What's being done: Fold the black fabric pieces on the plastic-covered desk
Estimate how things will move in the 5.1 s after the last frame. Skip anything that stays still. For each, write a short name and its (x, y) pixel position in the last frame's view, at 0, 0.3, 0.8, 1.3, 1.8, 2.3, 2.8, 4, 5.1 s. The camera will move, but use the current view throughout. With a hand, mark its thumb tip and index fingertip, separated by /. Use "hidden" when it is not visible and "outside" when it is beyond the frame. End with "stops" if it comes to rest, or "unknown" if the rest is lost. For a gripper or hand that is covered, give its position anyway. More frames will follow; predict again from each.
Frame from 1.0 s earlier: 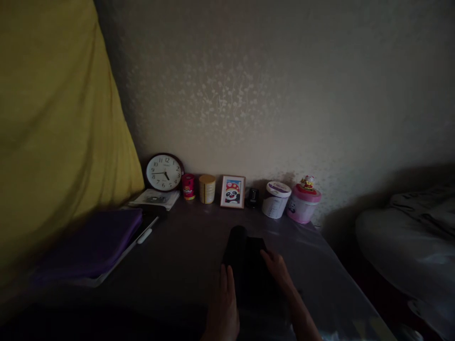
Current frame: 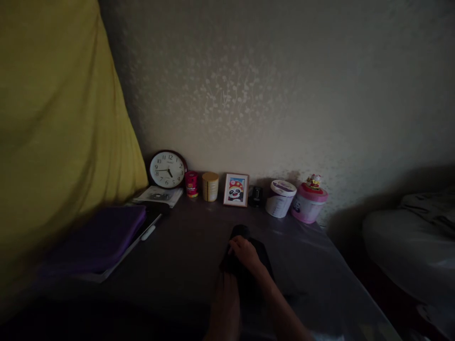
left hand: (240, 293)/(238, 274) (233, 295)/(233, 274) (235, 293)/(238, 265) (230, 300)/(237, 267) (234, 299)/(237, 267) (225, 307)/(236, 267) (225, 311)/(236, 268) (231, 294)/(235, 267) (237, 292)/(238, 266)
right hand: (233, 242)/(231, 244) (232, 244)/(229, 249) (234, 254)/(227, 257) (237, 232)/(232, 232) (274, 249)/(269, 253) (266, 248)/(263, 252) (258, 241)/(255, 245) (230, 245)/(228, 251) (228, 246)/(224, 253)

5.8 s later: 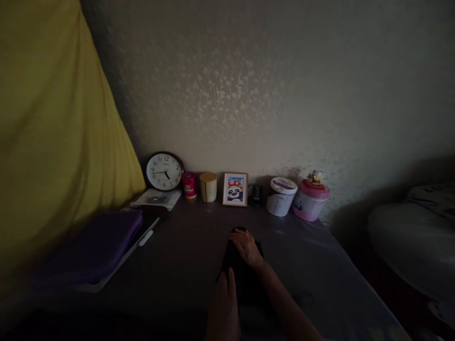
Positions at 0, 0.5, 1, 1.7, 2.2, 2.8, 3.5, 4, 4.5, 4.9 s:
right hand: (235, 242)/(228, 242) (240, 247)/(234, 242) (270, 251)/(264, 256) (251, 246)/(250, 242) (241, 244)/(241, 240) (237, 251)/(238, 240) (234, 263)/(226, 258) (254, 231)/(250, 228) (259, 247)/(255, 251) (250, 248)/(249, 244)

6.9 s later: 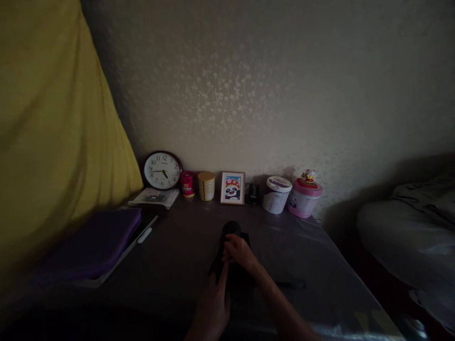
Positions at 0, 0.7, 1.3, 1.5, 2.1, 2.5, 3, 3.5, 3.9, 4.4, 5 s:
black folding umbrella: (230, 259) (229, 258) (232, 258) (232, 258) (228, 257) (224, 257) stops
left hand: (222, 294)/(226, 262) (221, 292)/(219, 261) (222, 289)/(218, 260) (222, 290)/(218, 260) (218, 288)/(214, 259) (214, 286)/(208, 260) (214, 286)/(208, 260) (213, 285)/(211, 257) (213, 285)/(209, 261) stops
right hand: (227, 243)/(224, 238) (232, 228)/(227, 223) (245, 239)/(242, 242) (241, 242)/(241, 239) (234, 241)/(235, 233) (223, 240)/(224, 231) (222, 251)/(214, 242) (214, 267)/(211, 247) (218, 256)/(211, 252) (236, 225)/(233, 220) (242, 239)/(234, 236)

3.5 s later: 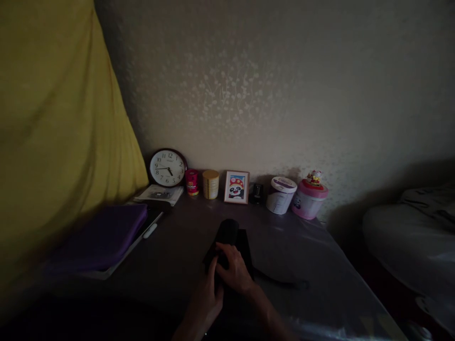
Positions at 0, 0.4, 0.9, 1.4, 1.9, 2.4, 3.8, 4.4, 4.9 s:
black folding umbrella: (227, 256) (226, 253) (228, 255) (228, 255) (227, 254) (225, 254) (239, 257) (248, 254) (251, 258)
right hand: (218, 265)/(215, 245) (222, 254)/(215, 250) (240, 224)/(237, 220) (246, 239)/(238, 235) (240, 239)/(235, 232) unknown

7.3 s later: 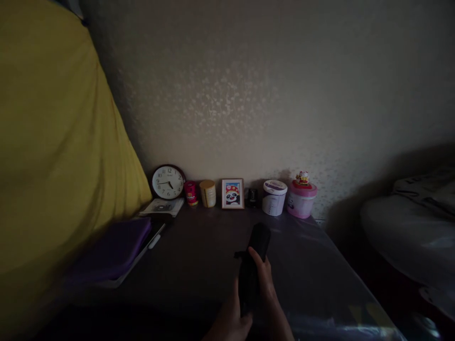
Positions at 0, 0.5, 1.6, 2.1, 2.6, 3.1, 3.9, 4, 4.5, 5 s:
black folding umbrella: (252, 264) (254, 260) (243, 257) (243, 257) (242, 257) (237, 260) (241, 259) (242, 259) (241, 258) (233, 257)
left hand: (249, 312)/(240, 270) (245, 304)/(238, 263) (235, 284)/(239, 258) (235, 287)/(243, 264) (235, 285)/(231, 259) (225, 295)/(223, 266) (219, 294)/(228, 264) (220, 294)/(228, 264) (219, 294)/(233, 265) (208, 273)/(208, 253)
right hand: (252, 249)/(252, 248) (251, 248)/(255, 249) (250, 259)/(248, 260) (245, 255)/(243, 259) (236, 253)/(236, 257) (248, 246)/(246, 245) (262, 255)/(258, 255) (267, 257)/(264, 256) (268, 260)/(265, 259) (268, 260)/(265, 260)

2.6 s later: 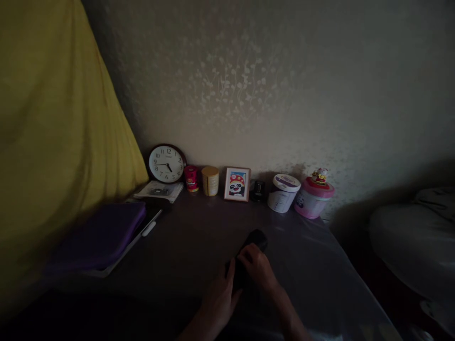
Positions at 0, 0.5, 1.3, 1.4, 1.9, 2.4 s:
black folding umbrella: (246, 260) (241, 262) (245, 260) (245, 261) (244, 260) (235, 258)
left hand: (236, 289)/(234, 259) (225, 299)/(225, 267) (218, 296)/(230, 265) (218, 296)/(230, 265) (219, 297)/(236, 267) (207, 273)/(209, 250)
right hand: (240, 255)/(240, 259) (254, 249)/(252, 246) (270, 260)/(264, 258) (275, 263)/(270, 260) stops

